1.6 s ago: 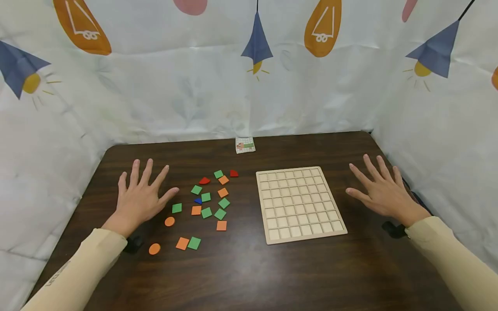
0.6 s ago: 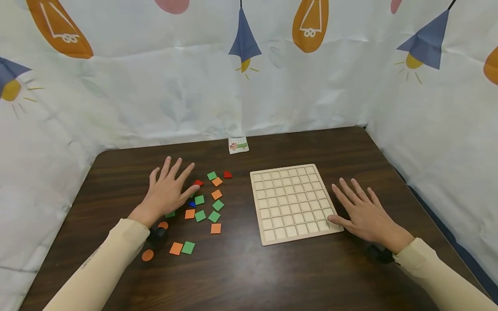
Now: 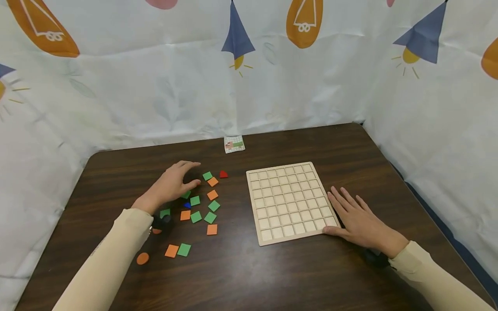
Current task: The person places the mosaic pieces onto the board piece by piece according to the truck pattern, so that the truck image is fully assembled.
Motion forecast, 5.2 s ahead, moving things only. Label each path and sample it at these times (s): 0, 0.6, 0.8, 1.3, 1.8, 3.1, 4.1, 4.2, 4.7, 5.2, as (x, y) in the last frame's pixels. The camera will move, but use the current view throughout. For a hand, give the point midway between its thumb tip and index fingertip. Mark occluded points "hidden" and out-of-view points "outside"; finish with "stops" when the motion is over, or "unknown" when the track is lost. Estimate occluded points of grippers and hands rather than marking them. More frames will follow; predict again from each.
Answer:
green square tile: (208, 175) (208, 175) (208, 175) (209, 177) (208, 178) (207, 175) (226, 172) (228, 172) (241, 172) (256, 173)
left hand: (190, 173) (196, 174) (198, 177) (202, 178) (202, 179) (199, 177) (218, 174) (220, 174) (234, 174) (249, 175)

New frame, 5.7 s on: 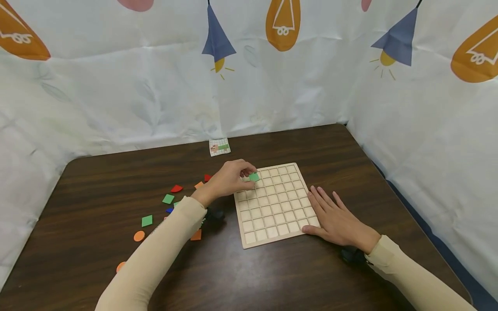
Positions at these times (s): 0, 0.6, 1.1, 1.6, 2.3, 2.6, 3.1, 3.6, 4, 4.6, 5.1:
green square tile: (254, 177) (268, 179) (281, 182) (293, 185) (301, 190) stops
left hand: (247, 179) (263, 181) (276, 183) (289, 187) (296, 189) (298, 191) (298, 192) (295, 189) (285, 186) (261, 181) (244, 178)

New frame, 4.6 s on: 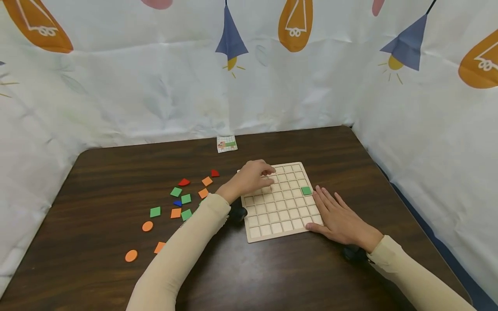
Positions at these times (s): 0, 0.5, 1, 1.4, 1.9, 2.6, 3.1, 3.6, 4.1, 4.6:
left hand: (268, 178) (251, 174) (231, 175) (217, 178) (199, 180) (175, 188) (169, 189) (165, 191) stops

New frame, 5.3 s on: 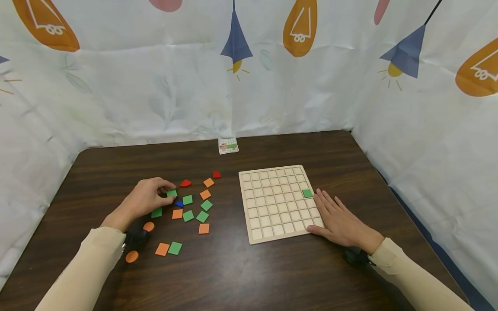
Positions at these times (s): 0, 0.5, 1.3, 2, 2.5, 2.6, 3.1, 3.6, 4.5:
green square tile: (172, 194) (175, 191) (197, 186) (225, 184) (241, 184) (244, 183) (262, 187) (280, 190) (291, 196)
left hand: (165, 195) (167, 192) (190, 188) (220, 186) (236, 187) (240, 186) (259, 189) (276, 191) (288, 198)

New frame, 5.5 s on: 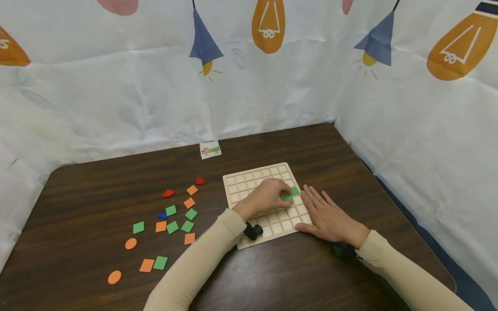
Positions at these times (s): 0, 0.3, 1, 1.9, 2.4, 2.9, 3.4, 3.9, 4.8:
left hand: (286, 200) (288, 199) (295, 198) (296, 199) (289, 197) (274, 197) (254, 197) (231, 195) (199, 197)

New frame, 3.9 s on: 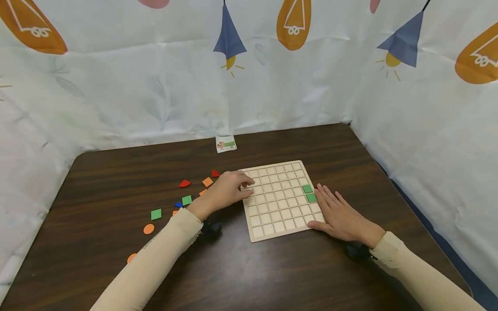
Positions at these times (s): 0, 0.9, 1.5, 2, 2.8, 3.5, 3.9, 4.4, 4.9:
green square tile: (187, 200) (187, 200) (187, 200) (187, 200) (186, 199) (186, 199) (190, 199) (192, 197) (198, 195)
left hand: (246, 189) (215, 189) (201, 193) (190, 197) (179, 201) (178, 201) (181, 202) (184, 199) (190, 197)

